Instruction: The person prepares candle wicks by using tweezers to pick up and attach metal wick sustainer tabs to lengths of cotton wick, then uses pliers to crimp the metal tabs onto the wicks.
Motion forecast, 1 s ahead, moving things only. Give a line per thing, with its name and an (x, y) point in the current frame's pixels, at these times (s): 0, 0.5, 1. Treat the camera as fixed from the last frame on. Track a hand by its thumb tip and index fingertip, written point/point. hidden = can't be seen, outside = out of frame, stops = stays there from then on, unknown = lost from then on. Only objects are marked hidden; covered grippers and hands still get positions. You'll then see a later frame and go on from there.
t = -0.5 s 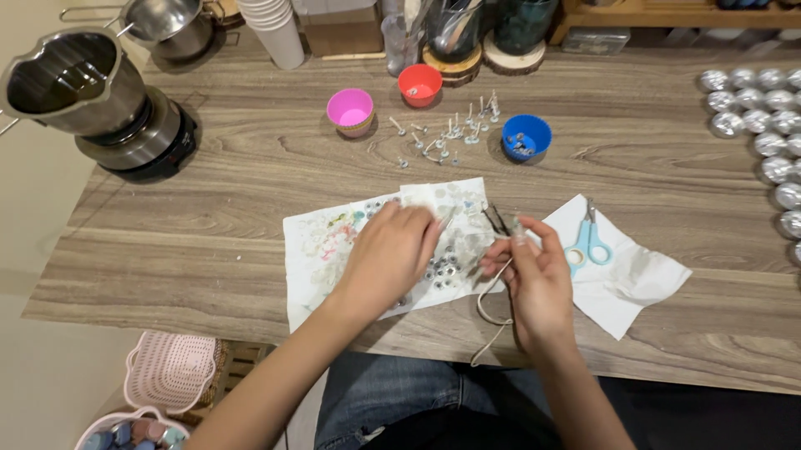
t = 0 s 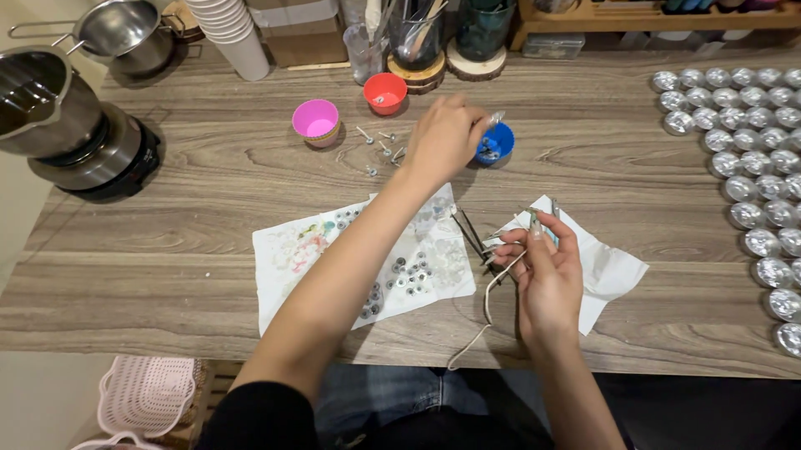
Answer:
long white cotton wick string: (487, 312) (449, 324) (438, 324)
left hand: (488, 121)/(485, 121) (385, 262)/(376, 254) (387, 279)/(372, 268)
right hand: (536, 234)/(537, 216) (463, 257)/(464, 234) (453, 261)/(453, 243)

